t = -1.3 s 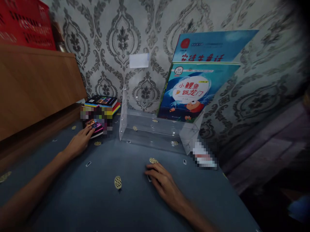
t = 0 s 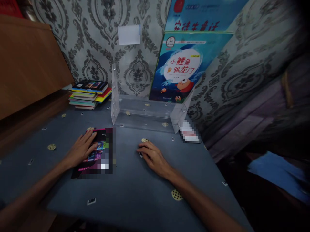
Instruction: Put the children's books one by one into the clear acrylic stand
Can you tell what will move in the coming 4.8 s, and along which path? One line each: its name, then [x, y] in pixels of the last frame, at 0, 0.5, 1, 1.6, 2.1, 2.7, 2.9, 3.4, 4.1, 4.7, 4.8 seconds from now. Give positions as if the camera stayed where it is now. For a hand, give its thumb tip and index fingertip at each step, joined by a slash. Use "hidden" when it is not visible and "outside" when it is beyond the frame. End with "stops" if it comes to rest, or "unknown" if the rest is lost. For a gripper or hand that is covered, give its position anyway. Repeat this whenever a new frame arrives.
magenta and black children's book: [94, 153] [116, 161] [145, 162] [148, 162] [146, 161] [147, 160] [148, 159] [147, 160] [146, 189] [143, 195] [139, 184]
left hand: [95, 144]/[97, 133] [118, 152]/[120, 139] [147, 153]/[143, 140] [132, 144]/[137, 133] [133, 144]/[139, 137] [147, 167]/[163, 170] [144, 178]/[166, 187] [147, 176]/[154, 167] [136, 215]/[146, 186] outside/[142, 192] [115, 201]/[133, 180]
right hand: [142, 152]/[135, 152] [152, 148]/[146, 142] [160, 146]/[155, 139] [137, 150]/[131, 141] [158, 145]/[150, 139] [158, 145]/[150, 139] [158, 146]/[150, 140] [157, 152]/[150, 146] [160, 198]/[150, 180] outside/[148, 204] outside/[143, 194]

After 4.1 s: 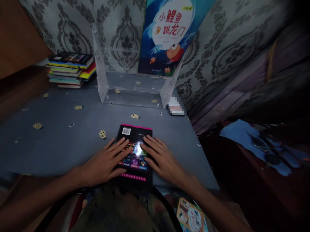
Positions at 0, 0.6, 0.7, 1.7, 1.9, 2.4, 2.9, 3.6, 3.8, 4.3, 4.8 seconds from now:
magenta and black children's book: [134, 152] [131, 156] [129, 150] [123, 126] [122, 126] [123, 126] [122, 126] [129, 124] stops
left hand: [126, 170]/[134, 149] [113, 184]/[129, 154] [108, 164]/[123, 146] [141, 136]/[139, 131] [142, 135]/[140, 131] [141, 134]/[140, 131] [140, 136]/[140, 131] [122, 124]/[118, 122] [126, 130]/[124, 126] [133, 145]/[135, 140] [131, 141]/[135, 139]
right hand: [146, 158]/[138, 145] [140, 193]/[136, 163] [134, 182]/[132, 156] [152, 119]/[144, 117] [151, 119]/[143, 120] [153, 119]/[144, 121] [142, 134]/[140, 134] [148, 114]/[143, 115] [149, 114]/[143, 113] [149, 116]/[143, 113] [147, 125]/[139, 123]

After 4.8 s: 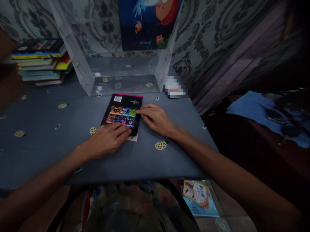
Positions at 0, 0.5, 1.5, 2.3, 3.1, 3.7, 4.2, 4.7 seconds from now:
magenta and black children's book: [123, 116] [122, 117] [123, 116] [125, 150] [119, 106] [122, 119] [118, 118] [119, 118]
left hand: [125, 136]/[131, 132] [126, 137]/[131, 133] [117, 118]/[119, 108] [115, 148]/[124, 134] [79, 100]/[111, 103] [111, 106]/[113, 105] [139, 120]/[134, 115] [138, 116]/[133, 118]
right hand: [142, 114]/[133, 114] [139, 138]/[130, 137] [138, 107]/[133, 101] [139, 179]/[131, 157] [145, 100]/[135, 108] [145, 108]/[146, 99] [155, 102]/[151, 95] [156, 100]/[153, 91]

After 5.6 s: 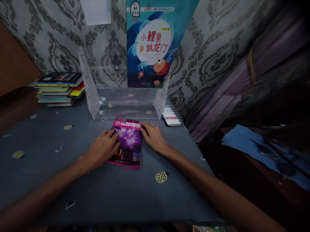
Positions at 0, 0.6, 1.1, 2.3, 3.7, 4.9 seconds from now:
magenta and black children's book: [125, 142] [129, 138] [128, 138] [127, 141] [131, 124] [134, 125]
left hand: [119, 141]/[119, 136] [138, 161]/[137, 150] [137, 158]/[137, 151] [122, 133]/[120, 124] [112, 124]/[118, 115] [116, 132]/[120, 118]
right hand: [141, 129]/[136, 125] [139, 129]/[136, 123] [136, 145]/[135, 128] [137, 141]/[137, 132] [147, 135]/[143, 134] [147, 135]/[144, 133]

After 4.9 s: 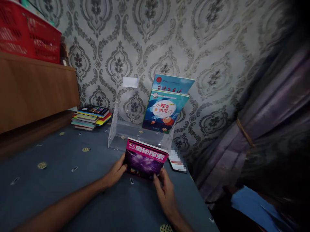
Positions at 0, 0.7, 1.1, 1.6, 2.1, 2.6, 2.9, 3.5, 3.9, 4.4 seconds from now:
magenta and black children's book: [144, 160] [148, 163] [153, 151] [161, 134] [163, 127] [161, 127] [161, 127] [163, 130] stops
left hand: [129, 163]/[133, 151] [135, 159]/[137, 150] [142, 141]/[146, 137] [145, 133]/[147, 131] [148, 128]/[147, 126] [147, 128]/[144, 126] [147, 128]/[144, 127] [148, 132]/[145, 129] [113, 120]/[115, 119] [107, 118]/[103, 111]
right hand: [154, 173]/[152, 171] [160, 166]/[158, 157] [164, 152]/[163, 144] [174, 139]/[170, 135] [172, 133]/[170, 131] [171, 132]/[172, 130] [172, 132]/[174, 130] [173, 135]/[175, 132] [169, 145]/[171, 142] [153, 167]/[152, 165]

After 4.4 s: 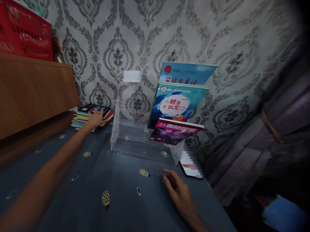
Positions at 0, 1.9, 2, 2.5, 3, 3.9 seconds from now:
navy and black children's book: [95, 110] [139, 211] [139, 216] [143, 204] stops
left hand: [108, 119]/[103, 111] outside outside [136, 187]/[137, 175] [134, 182]/[137, 171] [142, 186]/[153, 180]
right hand: [163, 176]/[161, 172] [147, 203]/[144, 192] [146, 207]/[141, 194] [140, 195]/[136, 181] [141, 184]/[140, 172] [159, 179]/[154, 173]

